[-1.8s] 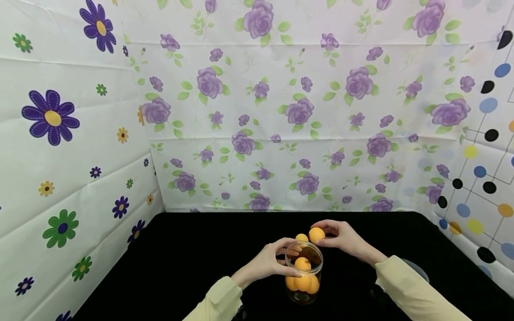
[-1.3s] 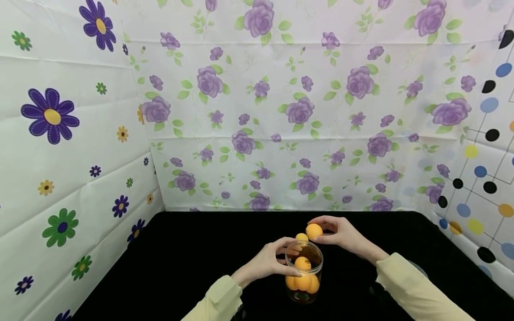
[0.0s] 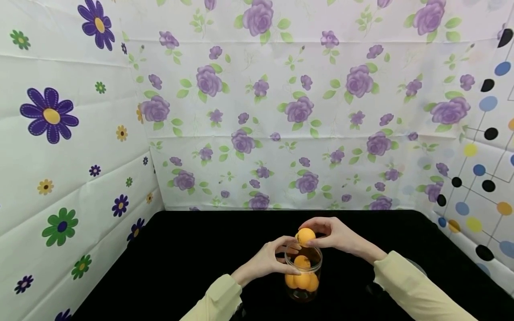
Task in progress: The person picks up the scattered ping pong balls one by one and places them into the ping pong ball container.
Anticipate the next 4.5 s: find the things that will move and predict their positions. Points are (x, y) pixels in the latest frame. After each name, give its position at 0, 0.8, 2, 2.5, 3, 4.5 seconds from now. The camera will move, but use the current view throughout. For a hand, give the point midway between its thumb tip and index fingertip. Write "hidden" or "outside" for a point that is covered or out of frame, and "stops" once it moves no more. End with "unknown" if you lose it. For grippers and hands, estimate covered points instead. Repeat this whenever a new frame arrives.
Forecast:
orange ping pong ball: (306, 237) (294, 259) stops
right hand: (301, 233) (300, 231) (306, 218) (302, 220) (300, 226) (298, 232)

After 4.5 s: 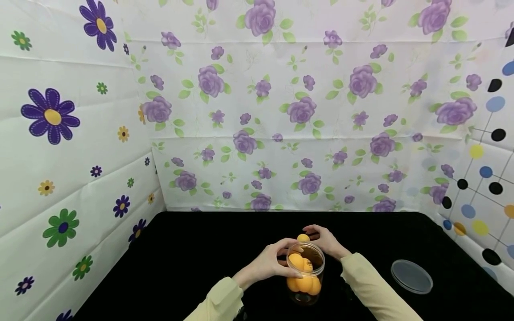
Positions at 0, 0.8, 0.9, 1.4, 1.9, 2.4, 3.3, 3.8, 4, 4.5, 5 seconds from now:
orange ping pong ball: (304, 240) (303, 240) (303, 240) (304, 238) (305, 237) (308, 233) (308, 228) (307, 234) (308, 237) (313, 242) (313, 264)
right hand: (300, 234) (298, 235) (297, 235) (298, 234) (299, 232) (303, 229) (302, 223) (302, 229) (303, 233) (308, 237) (309, 240)

